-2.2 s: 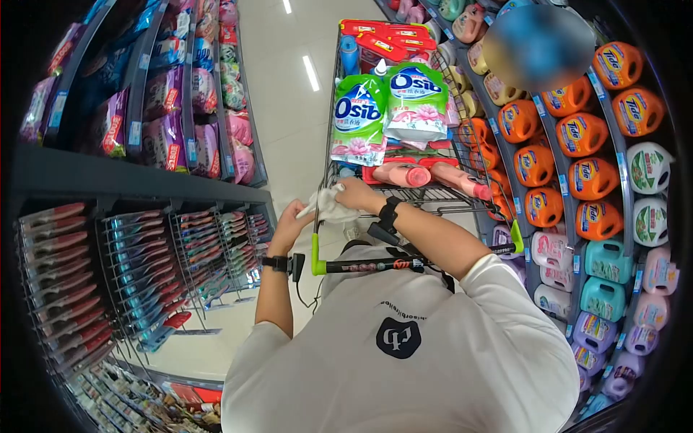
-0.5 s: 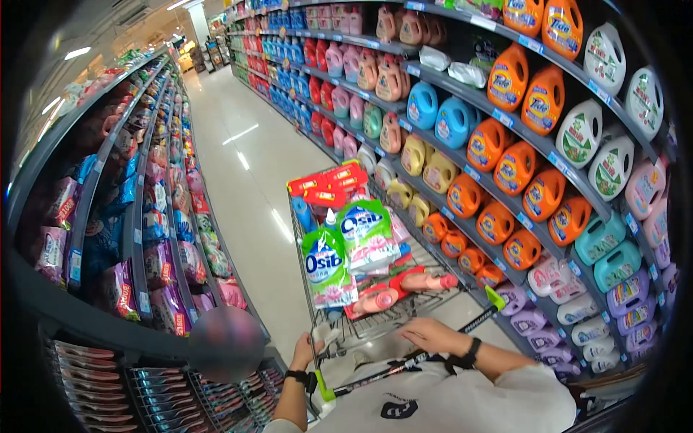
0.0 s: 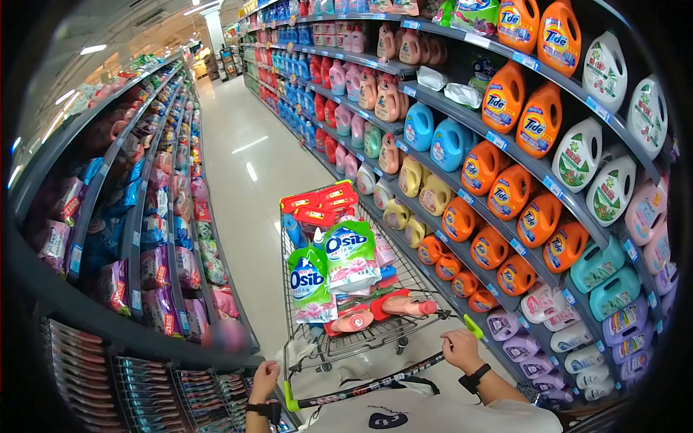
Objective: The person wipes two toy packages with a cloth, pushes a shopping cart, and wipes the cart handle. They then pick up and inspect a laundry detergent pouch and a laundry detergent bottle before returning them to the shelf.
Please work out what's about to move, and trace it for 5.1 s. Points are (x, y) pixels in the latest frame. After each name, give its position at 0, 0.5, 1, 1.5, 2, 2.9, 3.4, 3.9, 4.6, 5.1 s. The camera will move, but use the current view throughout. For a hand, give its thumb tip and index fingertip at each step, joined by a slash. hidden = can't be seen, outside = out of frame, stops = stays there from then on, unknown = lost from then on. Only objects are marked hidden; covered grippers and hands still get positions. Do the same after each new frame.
metal shopping cart: (352, 292) (366, 289) (360, 288) (332, 273) (296, 251) (287, 231) (285, 227) (282, 228) stops
left hand: (279, 368)/(277, 366) (293, 392)/(281, 386) (281, 384)/(275, 378) (239, 342)/(234, 339) (294, 319)/(276, 319) (245, 294)/(245, 297) (241, 280)/(239, 279) (234, 279)/(232, 278) (230, 274)/(228, 277) (251, 227)/(249, 227)
right hand: (447, 341)/(446, 339) (467, 323)/(467, 324) (453, 327)/(454, 328) (412, 338)/(405, 335) (345, 337)/(325, 328) (413, 245)/(411, 246) (400, 253)/(397, 254) (415, 264)/(417, 268) (403, 257)/(402, 259) (382, 225)/(381, 230)

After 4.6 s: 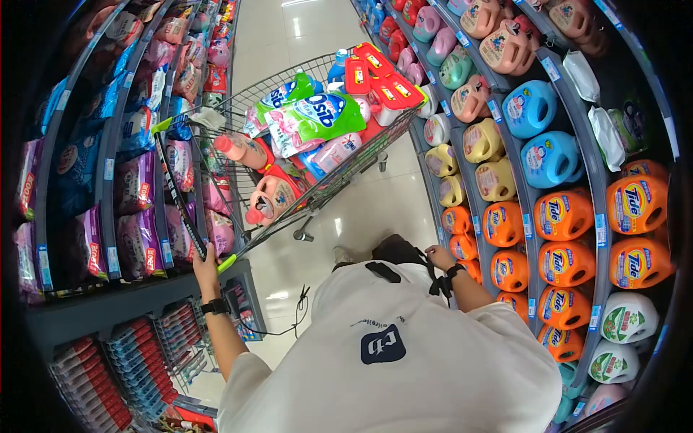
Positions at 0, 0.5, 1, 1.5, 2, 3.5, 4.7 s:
metal shopping cart: (295, 152) (291, 124) stops
green Osib detergent pouch: (314, 121) (314, 121) (316, 118) (318, 132) (317, 128) (341, 130) (378, 70)
left hand: (211, 244)/(209, 242) (243, 192)/(240, 189) (292, 111)/(284, 107) (286, 111)/(273, 117) (285, 110)/(270, 116) (327, 114)/(324, 114) (370, 73)/(360, 59)
right hand: (428, 252)/(426, 252) (424, 200)/(420, 202) (367, 125)/(358, 135) (311, 128)/(301, 141) (310, 119)/(305, 124) (356, 113)/(355, 113) (418, 46)/(410, 46)

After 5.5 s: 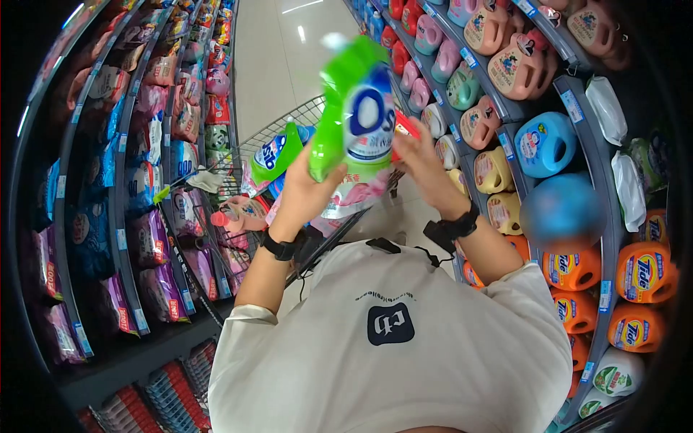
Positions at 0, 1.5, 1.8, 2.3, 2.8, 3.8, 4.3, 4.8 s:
green Osib detergent pouch: (355, 124) (367, 132) (368, 144) (374, 143) (374, 138) (377, 135) (372, 146) (388, 168)
left hand: (339, 166)/(325, 134) (351, 192)/(343, 160) (311, 167)/(327, 161) (308, 164)/(330, 157) (309, 162)/(333, 156) (305, 149)/(330, 144) (326, 136)/(344, 150) (338, 141)/(349, 145)
right hand: (398, 138)/(411, 124) (421, 125)/(391, 125) (436, 125)/(396, 122) (448, 126)/(405, 117) (447, 117)/(411, 114) (447, 114)/(418, 109) (427, 129)/(398, 130) (425, 149)/(404, 149)

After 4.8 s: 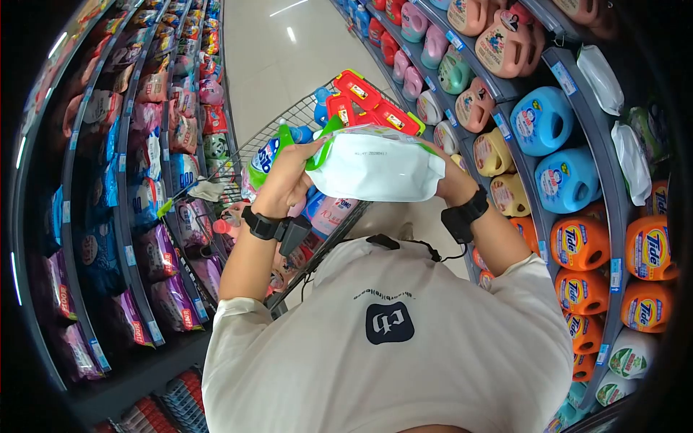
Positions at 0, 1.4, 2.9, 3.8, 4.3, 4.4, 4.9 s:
green Osib detergent pouch: (375, 160) (351, 115) (410, 123) (587, 179) (614, 195) (612, 187) (656, 162)
left hand: (320, 139)/(334, 142) (325, 130)/(340, 129) (357, 120)/(358, 104) (591, 150)/(585, 132) (604, 158)/(603, 150) (597, 170)/(596, 152) (642, 147)/(645, 128)
right hand: (412, 137)/(390, 139) (414, 121)/(437, 84) (493, 111)/(476, 93) (553, 230)/(571, 206) (598, 236)/(607, 231) (601, 226)/(608, 223) (648, 199)/(652, 198)

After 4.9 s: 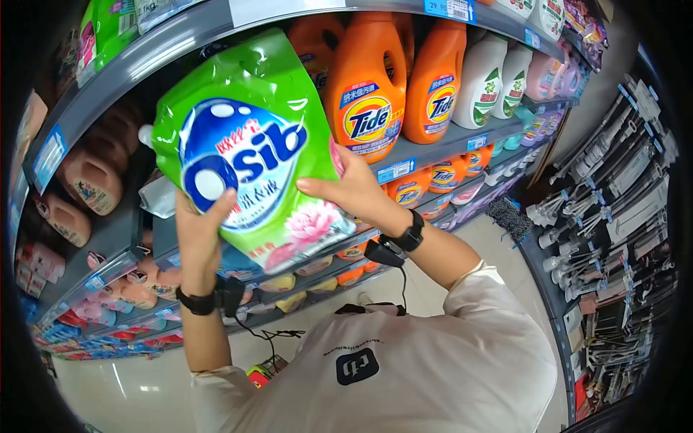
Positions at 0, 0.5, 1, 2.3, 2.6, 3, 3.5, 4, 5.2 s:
green Osib detergent pouch: (249, 152) (252, 121) (252, 129) (246, 114) (246, 112) (248, 117) (251, 120) (250, 131) (250, 131)
left hand: (233, 192)/(209, 166) (220, 119)/(205, 108) (224, 151)/(204, 139) (272, 172)/(258, 135) (269, 169)/(248, 133) (251, 190)/(209, 165) (256, 197)/(213, 174) (283, 362)/(279, 358) outside
right hand: (301, 184)/(299, 155) (289, 127)/(292, 111) (289, 155)/(312, 110) (276, 162)/(266, 126) (287, 158)/(287, 120) (287, 187)/(281, 154) (300, 191)/(297, 159) (331, 279)/(325, 283) outside

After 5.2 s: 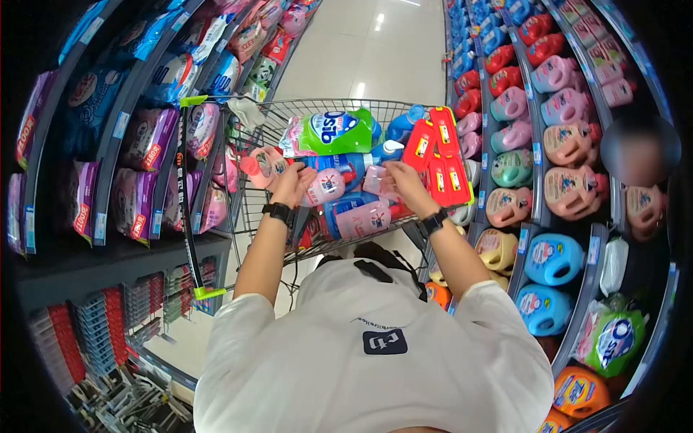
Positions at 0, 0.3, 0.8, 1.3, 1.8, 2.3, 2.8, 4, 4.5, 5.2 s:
green Osib detergent pouch: (330, 132) (329, 132) (323, 129) (335, 117) (373, 143) (419, 164) (429, 161) (452, 139) (469, 140) (474, 162)
left hand: (301, 162)/(306, 165) (302, 149)/(310, 155) (289, 144)/(296, 150) (299, 149)/(303, 153) (344, 107)/(335, 79) (401, 144)/(398, 134) (407, 152)/(400, 130) (442, 180)/(431, 151) (418, 159)/(413, 153) (426, 198)/(457, 179)
right hand: (387, 164)/(380, 169) (366, 124)/(366, 139) (353, 108)/(354, 121) (347, 72)/(356, 92) (389, 121)/(411, 112) (499, 180)/(511, 135) (486, 176)/(477, 162) (503, 193)/(490, 158) (502, 211)/(518, 168) (529, 202)/(512, 162)

